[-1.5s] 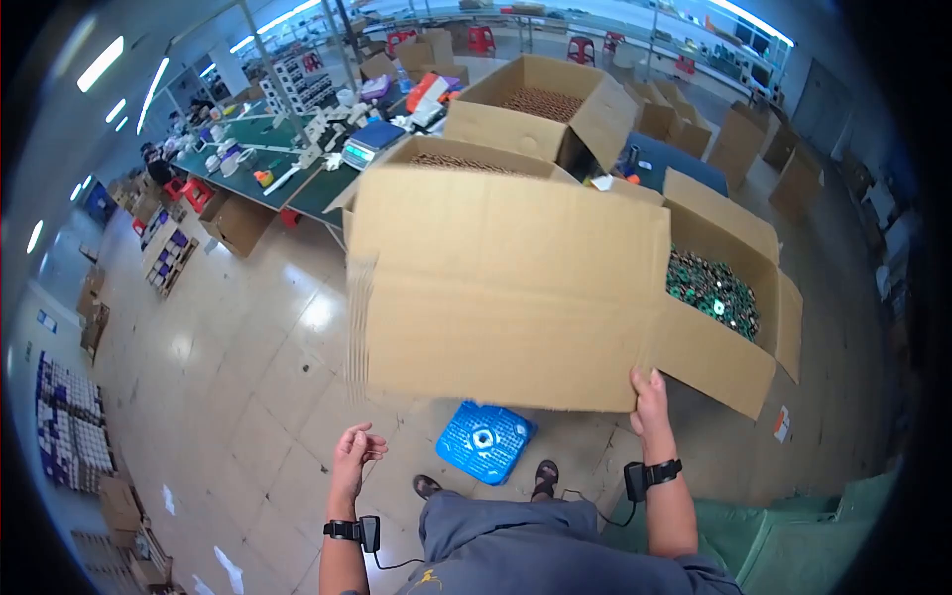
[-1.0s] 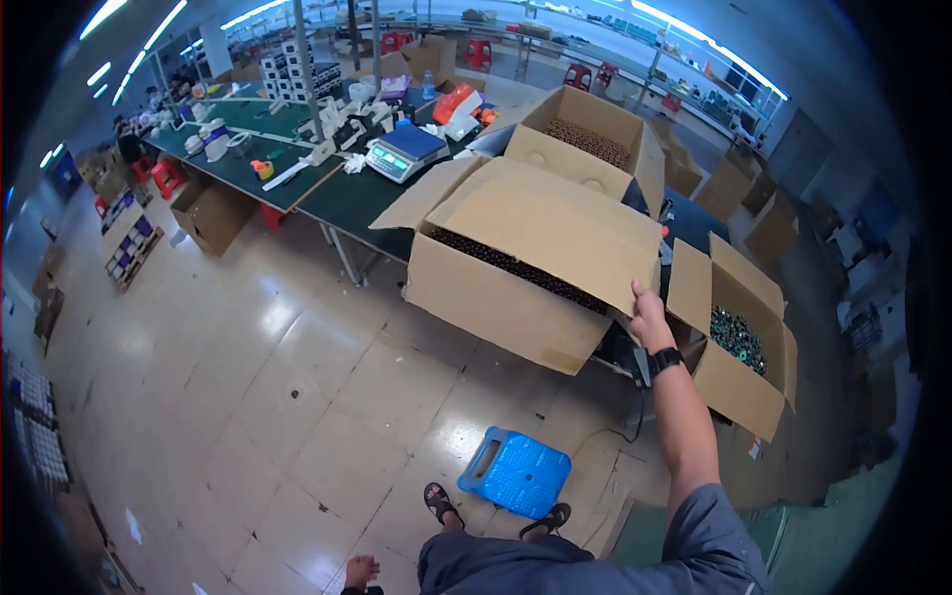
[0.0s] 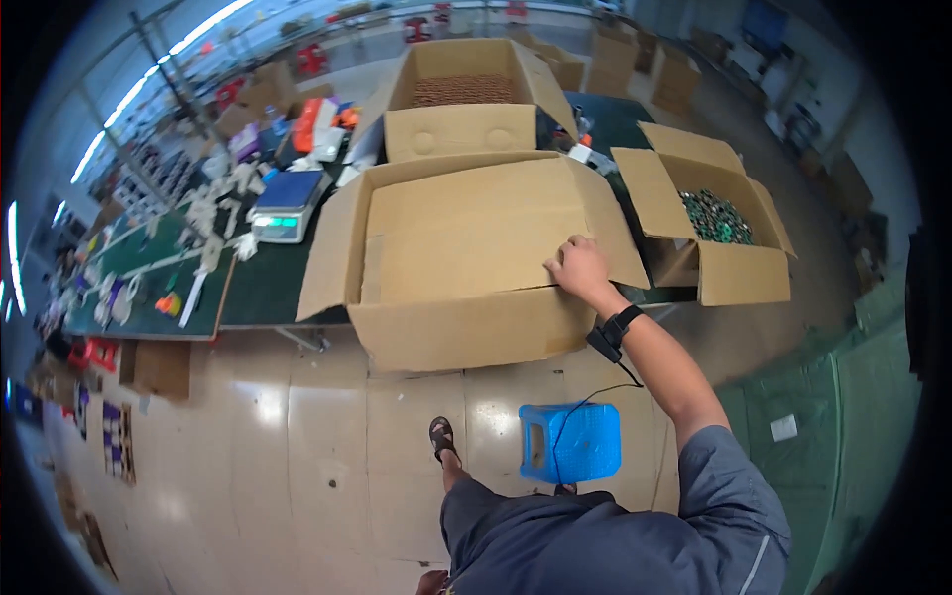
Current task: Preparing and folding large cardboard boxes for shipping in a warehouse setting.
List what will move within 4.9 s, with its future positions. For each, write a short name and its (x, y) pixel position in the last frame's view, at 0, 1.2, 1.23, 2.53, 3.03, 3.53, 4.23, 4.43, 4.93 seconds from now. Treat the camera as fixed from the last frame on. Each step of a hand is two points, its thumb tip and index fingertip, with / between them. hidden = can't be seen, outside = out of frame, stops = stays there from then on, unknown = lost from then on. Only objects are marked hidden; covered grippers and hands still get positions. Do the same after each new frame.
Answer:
plain cardboard sheet: (476, 231) (473, 227) (473, 227) (458, 243) (462, 236) (469, 238) (462, 245) (462, 240) (464, 236)
left hand: (431, 562)/(438, 563) (391, 304)/(378, 280) (391, 304)/(377, 280) (394, 310)/(381, 284) (392, 305)/(380, 286) (381, 290)/(373, 276) (392, 303)/(362, 302) (392, 314)/(367, 294) (399, 320)/(410, 276)
right hand: (549, 263)/(564, 254) (554, 256)/(571, 251) (553, 256)/(570, 251) (521, 216)/(544, 195) (550, 249)/(574, 241) (566, 293)/(587, 291) (594, 264)/(593, 299) (595, 260)/(589, 291) (578, 274)/(572, 287)

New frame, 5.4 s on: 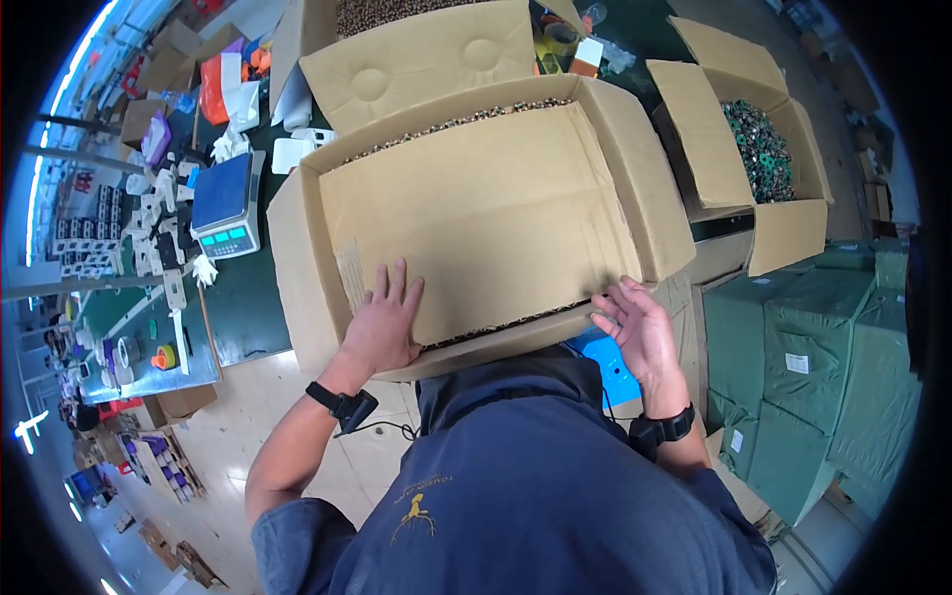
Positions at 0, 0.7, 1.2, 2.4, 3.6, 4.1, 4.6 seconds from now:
plain cardboard sheet: (476, 220) (475, 211) (478, 216) (469, 214) (465, 219) (471, 224) (497, 215)
left hand: (413, 343)/(416, 282) (403, 343)/(415, 322) (407, 341)/(407, 328) (412, 334)/(408, 322) (359, 298)/(371, 287) (364, 301)/(367, 291) (382, 317)/(362, 291)
right hand: (625, 285)/(619, 279) (604, 286)/(598, 283) (603, 280)/(604, 275) (651, 258)/(641, 259) (624, 281)/(608, 262) (621, 283)/(606, 265) (609, 286)/(607, 277)

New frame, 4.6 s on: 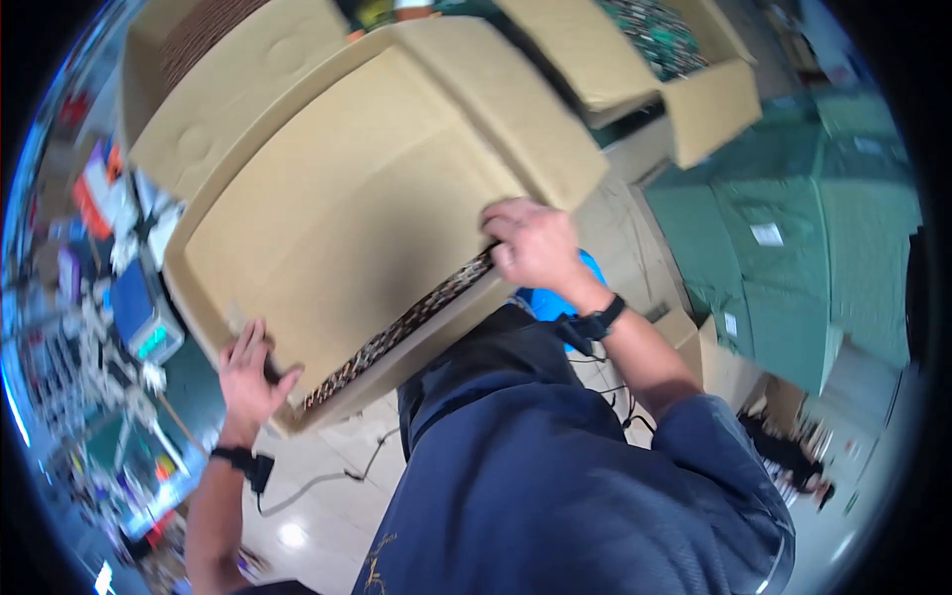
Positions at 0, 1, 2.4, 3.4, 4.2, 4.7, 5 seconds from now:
plain cardboard sheet: (350, 223) (332, 220) (339, 219) (348, 203) (335, 183) (348, 206) (338, 212)
left hand: (295, 371)/(267, 354) (278, 372)/(260, 359) (290, 371)/(272, 363) (291, 359)/(277, 351) (344, 339)/(320, 319) (323, 380)/(314, 371) (291, 385)/(286, 386)
right hand: (503, 245)/(498, 235) (480, 256)/(494, 255) (506, 252)/(510, 249) (519, 230)/(522, 224) (418, 234)/(416, 191) (432, 276)/(441, 275) (424, 291)/(423, 301)

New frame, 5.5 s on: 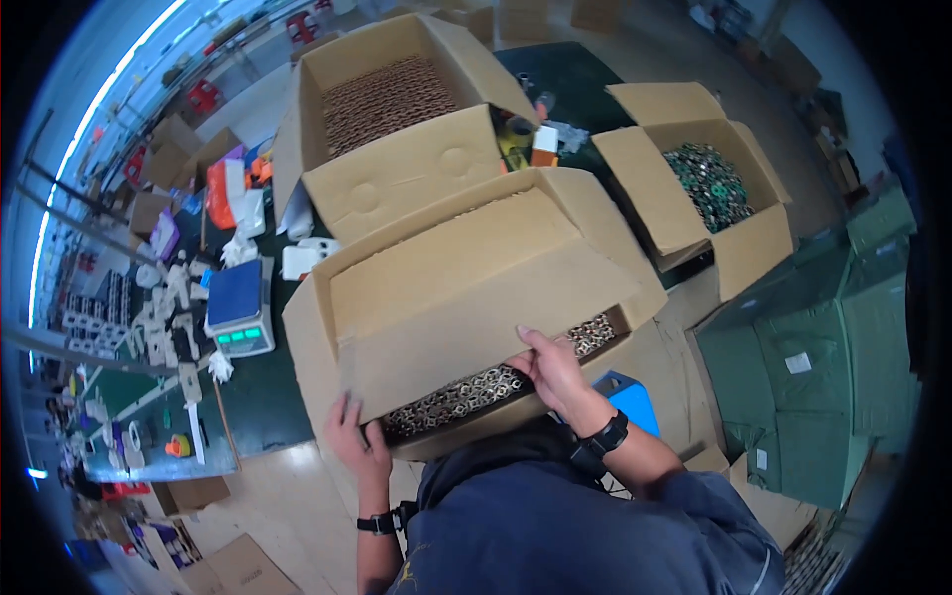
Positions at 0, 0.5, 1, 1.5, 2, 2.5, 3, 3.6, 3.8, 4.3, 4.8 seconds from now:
plain cardboard sheet: (469, 305) (503, 288) (611, 185) (691, 225) stops
left hand: (375, 422)/(359, 406) (353, 450)/(306, 432) (387, 414)/(373, 393) (413, 419)/(410, 406) (461, 509)/(466, 492) (528, 533)/(527, 522) (565, 516)/(561, 507) (591, 547)/(586, 540) (590, 556)/(584, 550) (584, 577)/(580, 570) (728, 558)/(724, 554)
right hand: (522, 330)/(509, 332) (540, 356)/(522, 340) (690, 261)/(681, 247) (592, 440)/(588, 435) (454, 592)/(448, 588) (345, 556)/(343, 548) (431, 587)/(427, 578) outside outside outside outside

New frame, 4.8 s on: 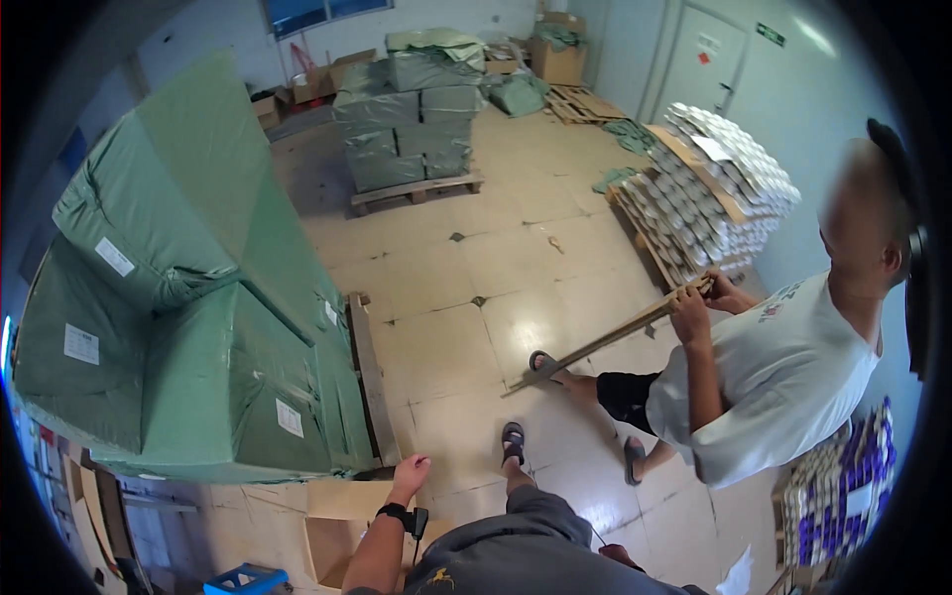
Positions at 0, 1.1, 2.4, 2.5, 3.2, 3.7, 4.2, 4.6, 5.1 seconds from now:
left hand: (429, 456)/(428, 455) (372, 311)/(370, 317) (484, 147)/(484, 151) (486, 142)/(486, 145) (492, 138)/(491, 141) (477, 96)/(476, 101) (471, 93)/(475, 94) (448, 84)/(448, 86) (441, 72)/(442, 71)
right hand: (593, 545)/(590, 550) (561, 366)/(560, 375) (567, 217)/(566, 223) (566, 208)/(566, 214) (582, 139)/(582, 142) (554, 115)/(555, 116) (529, 82)/(530, 80) (510, 76)/(511, 78) (492, 70)/(493, 73)

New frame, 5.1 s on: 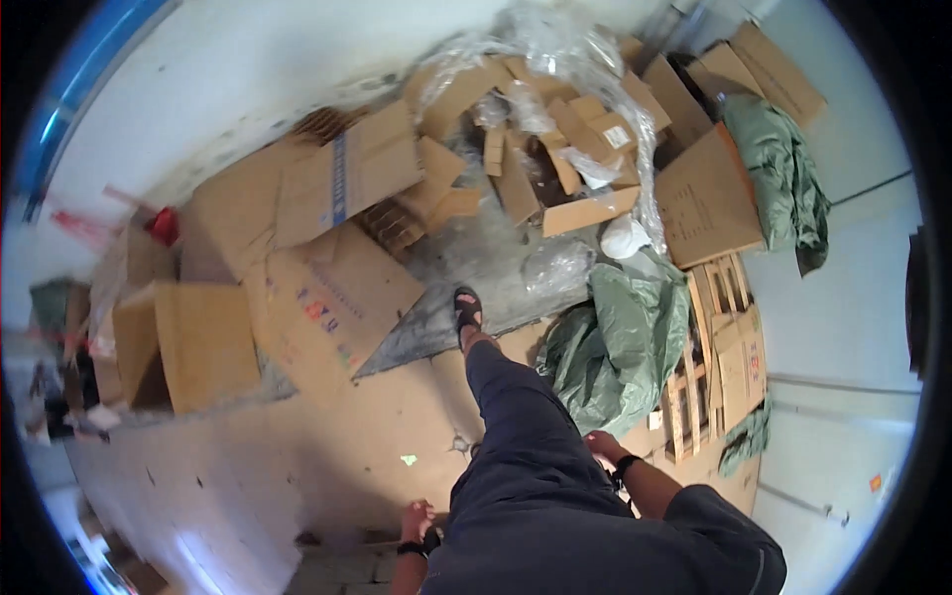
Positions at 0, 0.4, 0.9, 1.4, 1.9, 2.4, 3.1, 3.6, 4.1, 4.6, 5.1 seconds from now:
cardboard sheet with blue THC logo: (454, 92) (454, 92) (454, 92) (454, 92) (454, 92) (459, 89) (475, 2) (500, 24) (423, 15) outside (433, 1)
crumpled clear plastic wrap: (558, 48) (558, 48) (558, 48) (558, 48) (558, 48) (558, 48) (558, 48) (558, 48) (582, 35) (589, 19) (589, 19)
left hand: (421, 501)/(424, 502) (353, 380)/(360, 380) (328, 397)/(334, 402) (322, 362)/(323, 365) (354, 246)/(361, 250) (413, 184)/(410, 194) (440, 118)/(450, 134) (487, 75)/(483, 84) (439, 47)/(420, 46) (484, 35)/(478, 17) (418, 117)/(401, 137)
right hand: (583, 441)/(584, 444) (566, 317)/(563, 323) (546, 342)/(549, 341) (535, 242)/(540, 251) (535, 149)/(537, 156) (491, 99)/(498, 102) (510, 34)/(508, 38) (597, 46)/(586, 55) (654, 22)/(641, 24) (486, 5)/(478, 13) (516, 4)/(498, 6)

